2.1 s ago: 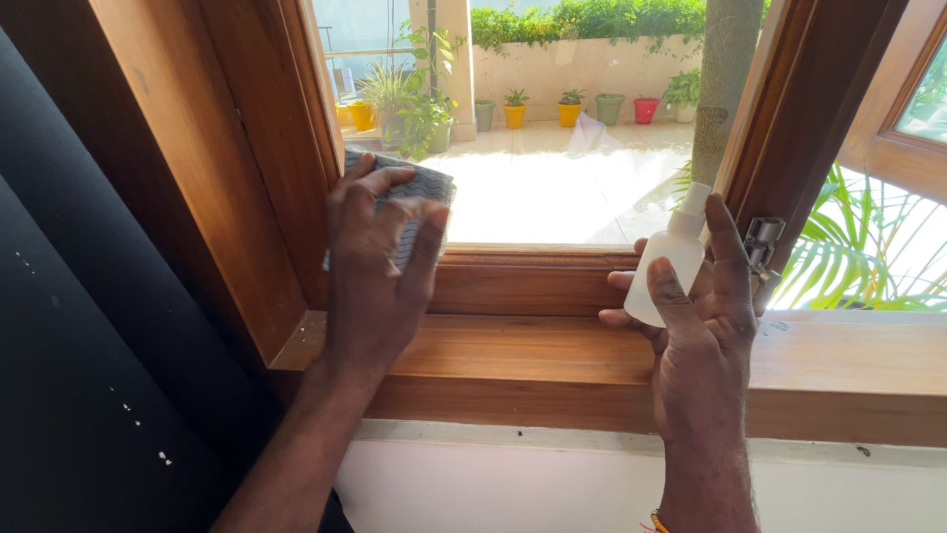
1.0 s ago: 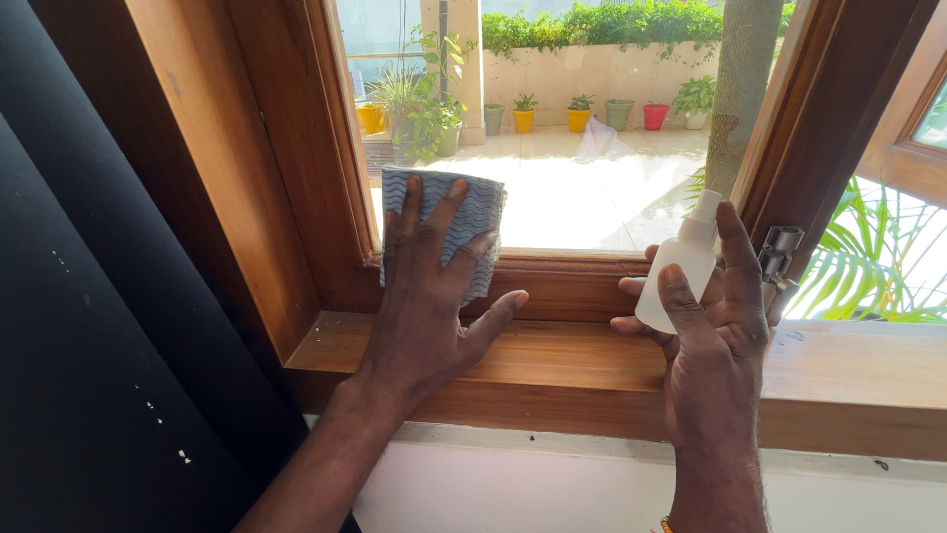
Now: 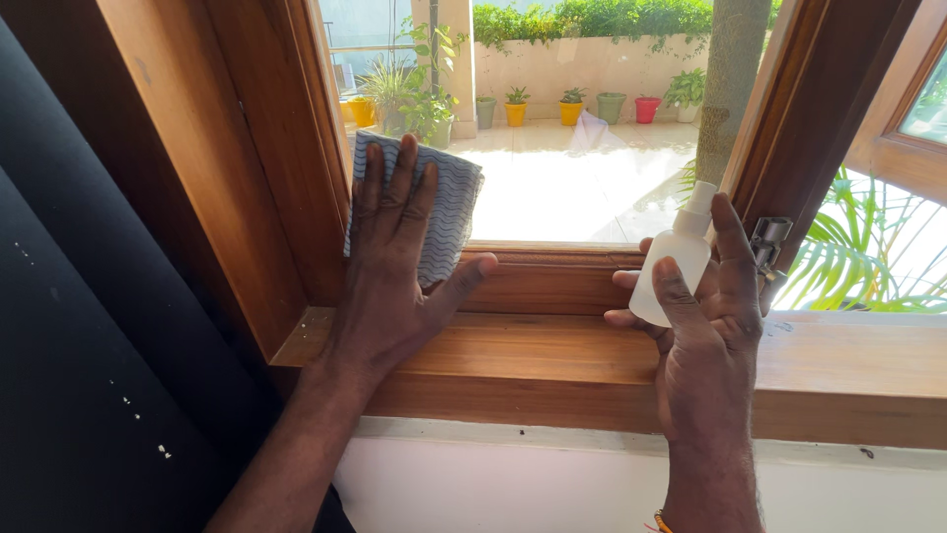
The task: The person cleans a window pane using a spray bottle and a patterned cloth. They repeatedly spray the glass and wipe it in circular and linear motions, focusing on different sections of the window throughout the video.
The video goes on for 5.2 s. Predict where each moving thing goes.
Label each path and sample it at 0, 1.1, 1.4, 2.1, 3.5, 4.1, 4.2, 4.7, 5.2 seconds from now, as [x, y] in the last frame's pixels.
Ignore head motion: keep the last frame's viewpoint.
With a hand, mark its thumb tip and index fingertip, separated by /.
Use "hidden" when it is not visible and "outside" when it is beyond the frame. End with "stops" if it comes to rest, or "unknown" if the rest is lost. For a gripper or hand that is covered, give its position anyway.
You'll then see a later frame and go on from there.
blue wavy-patterned cloth: [413, 209] [410, 211] [403, 206] [427, 213] [501, 221] [520, 202] [501, 195] [507, 191] [534, 174]
small white spray bottle: [673, 262] [668, 259] [670, 259] [669, 256] [668, 255] [677, 256] [676, 258] [678, 256] [694, 259]
left hand: [492, 265]/[429, 163] [498, 272]/[412, 159] [480, 256]/[413, 157] [522, 261]/[441, 166] [579, 284]/[528, 183] [521, 244]/[554, 171] [506, 234]/[530, 156] [512, 247]/[526, 174] [554, 260]/[567, 192]
right hand: [661, 263]/[719, 198] [657, 261]/[710, 196] [656, 261]/[711, 195] [655, 264]/[713, 197] [656, 259]/[710, 193] [666, 261]/[728, 196] [665, 261]/[725, 198] [666, 262]/[728, 196] [682, 263]/[743, 201]

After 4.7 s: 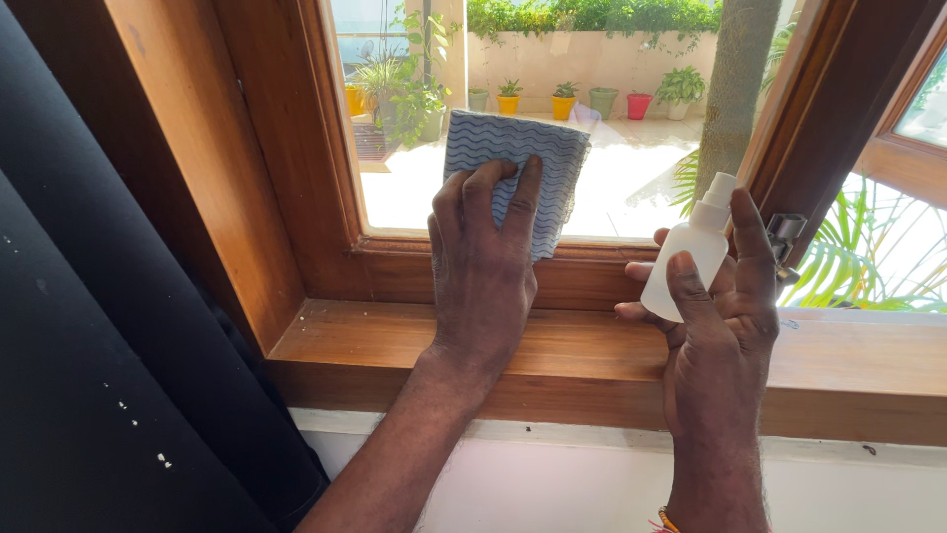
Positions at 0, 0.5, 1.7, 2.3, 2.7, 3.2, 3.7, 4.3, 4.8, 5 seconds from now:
blue wavy-patterned cloth: [512, 184] [541, 167] [582, 182] [574, 177] [562, 168] [540, 157] [536, 156] [405, 153] [446, 149] [393, 170]
left hand: [515, 242]/[534, 166] [559, 256]/[574, 186] [597, 282]/[625, 212] [584, 263]/[593, 180] [584, 265]/[587, 172] [594, 265]/[552, 159] [600, 267]/[558, 159] [548, 217]/[437, 148] [571, 229]/[476, 152] [561, 228]/[437, 162]

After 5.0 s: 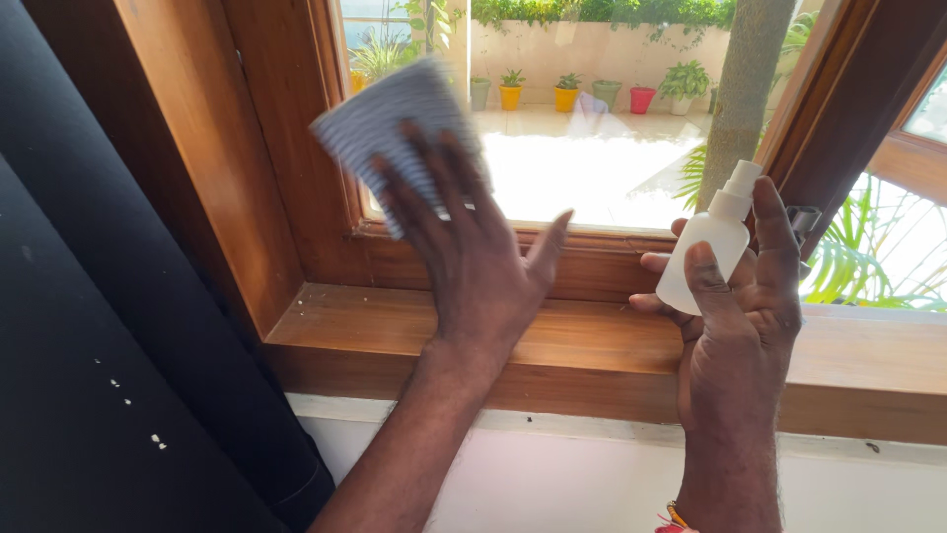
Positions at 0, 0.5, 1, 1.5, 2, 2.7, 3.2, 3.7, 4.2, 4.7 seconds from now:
blue wavy-patterned cloth: [402, 147] [387, 139] [505, 121] [556, 129] [553, 139] [411, 114] [404, 111] [451, 89] [548, 124] [557, 155]
small white spray bottle: [707, 244] [705, 240] [709, 245] [680, 237] [648, 242] [678, 233] [720, 233] [731, 242] stops
left hand: [572, 213]/[449, 139] [552, 197]/[418, 134] [597, 225]/[537, 126] [611, 256]/[582, 147] [602, 264]/[581, 144] [535, 178]/[429, 106] [513, 176]/[425, 112] [483, 167]/[479, 89] [540, 199]/[585, 137] [553, 219]/[578, 188]
right hand: [693, 249]/[759, 183] [692, 248]/[761, 182] [699, 254]/[768, 184] [666, 248]/[731, 169] [630, 248]/[689, 169] [663, 239]/[735, 174] [705, 232]/[792, 179] [722, 241]/[794, 184] [716, 242]/[786, 189] [718, 241]/[787, 186]

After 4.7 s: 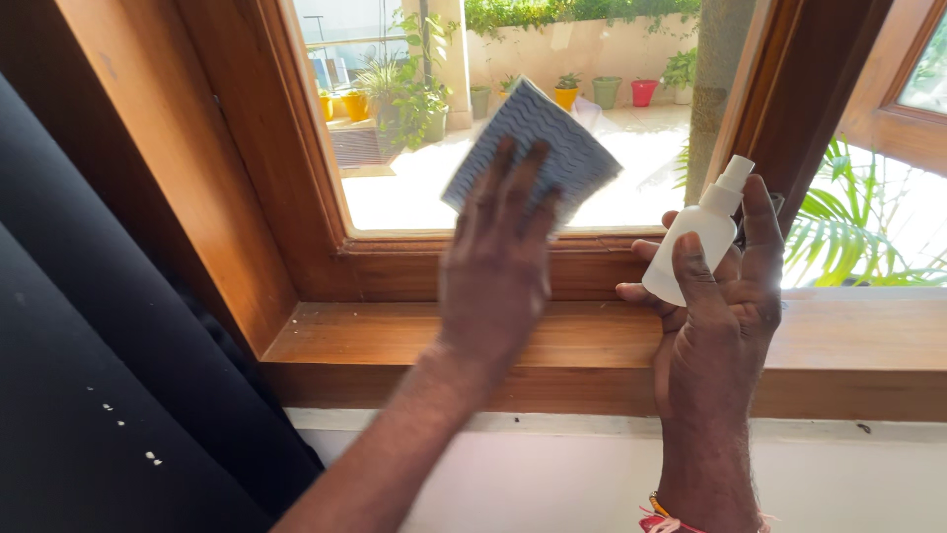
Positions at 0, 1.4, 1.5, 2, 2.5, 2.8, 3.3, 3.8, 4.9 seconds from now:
blue wavy-patterned cloth: [533, 166] [443, 134] [405, 122] [357, 117] [494, 160] [385, 145] [425, 124] [532, 128] [636, 127]
small white spray bottle: [695, 237] [695, 239] [696, 238] [695, 236] [698, 238] [698, 239] [701, 236] [721, 239] [735, 243]
left hand: [535, 227]/[555, 195] [491, 167]/[468, 116] [460, 145]/[425, 98] [425, 133]/[385, 85] [509, 212]/[527, 154] [446, 171]/[420, 120] [482, 151]/[463, 90] [547, 182]/[568, 122] [614, 188]/[664, 138]
right hand: [685, 239]/[753, 179] [681, 240]/[750, 180] [686, 240]/[752, 182] [685, 239]/[751, 182] [687, 240]/[756, 181] [689, 241]/[755, 184] [691, 238]/[756, 183] [715, 242]/[779, 185] [725, 242]/[793, 188]

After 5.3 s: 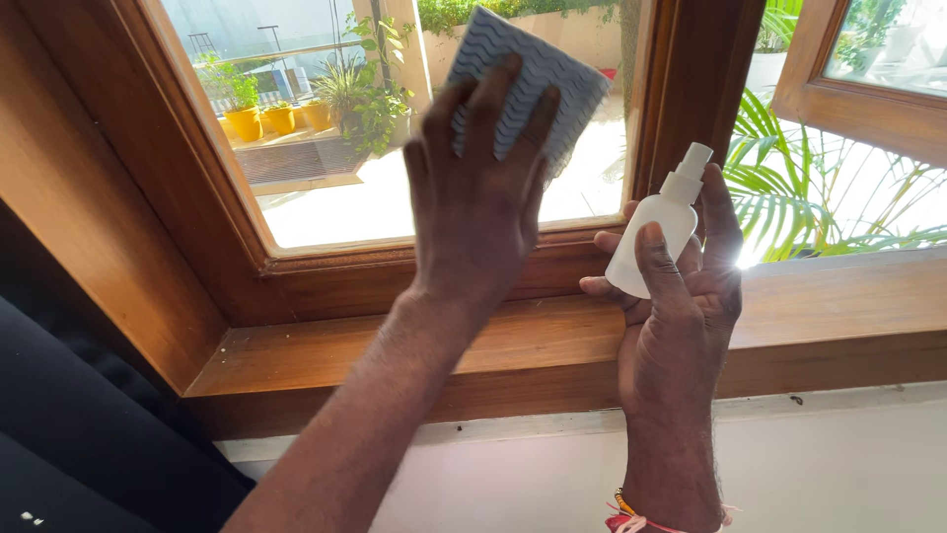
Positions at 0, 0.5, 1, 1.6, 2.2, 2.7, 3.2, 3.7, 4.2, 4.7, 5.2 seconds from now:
blue wavy-patterned cloth: [522, 95] [550, 148] [573, 161] [569, 88] [571, 180] [575, 155] [581, 164] [472, 210] [463, 180] [398, 186] [411, 180]
left hand: [538, 175]/[552, 107] [573, 210]/[591, 157] [598, 225]/[614, 179] [565, 162]/[621, 113] [592, 238]/[615, 195] [598, 231]/[629, 171] [613, 254]/[631, 188] [506, 282]/[516, 223] [516, 269]/[516, 184] [494, 264]/[445, 171] [464, 248]/[449, 173]

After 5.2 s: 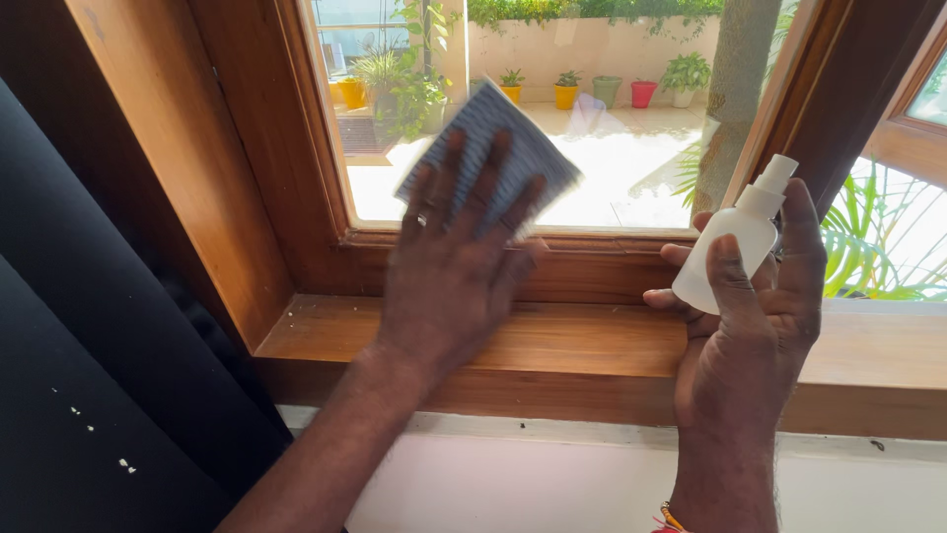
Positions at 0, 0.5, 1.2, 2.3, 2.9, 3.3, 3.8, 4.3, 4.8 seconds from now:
blue wavy-patterned cloth: [488, 169] [475, 157] [440, 181] [463, 241] [431, 217] [447, 227] [377, 237] [284, 188] [431, 128]
small white spray bottle: [731, 241] [684, 237] [571, 256] [524, 310] [525, 307] [529, 305] [526, 310] [554, 290] [593, 276]
left hand: [530, 243]/[530, 166] [517, 238]/[525, 157] [434, 194]/[431, 182] [473, 258]/[468, 252] [417, 243]/[413, 189] [431, 255]/[428, 202] [357, 244]/[381, 218] [263, 192]/[274, 152] [470, 179]/[470, 115]
right hand: [719, 238]/[790, 180] [674, 238]/[738, 175] [559, 256]/[616, 177] [478, 307]/[515, 203] [487, 305]/[516, 213] [486, 297]/[518, 216] [481, 307]/[515, 227] [513, 288]/[559, 196] [552, 264]/[612, 183]

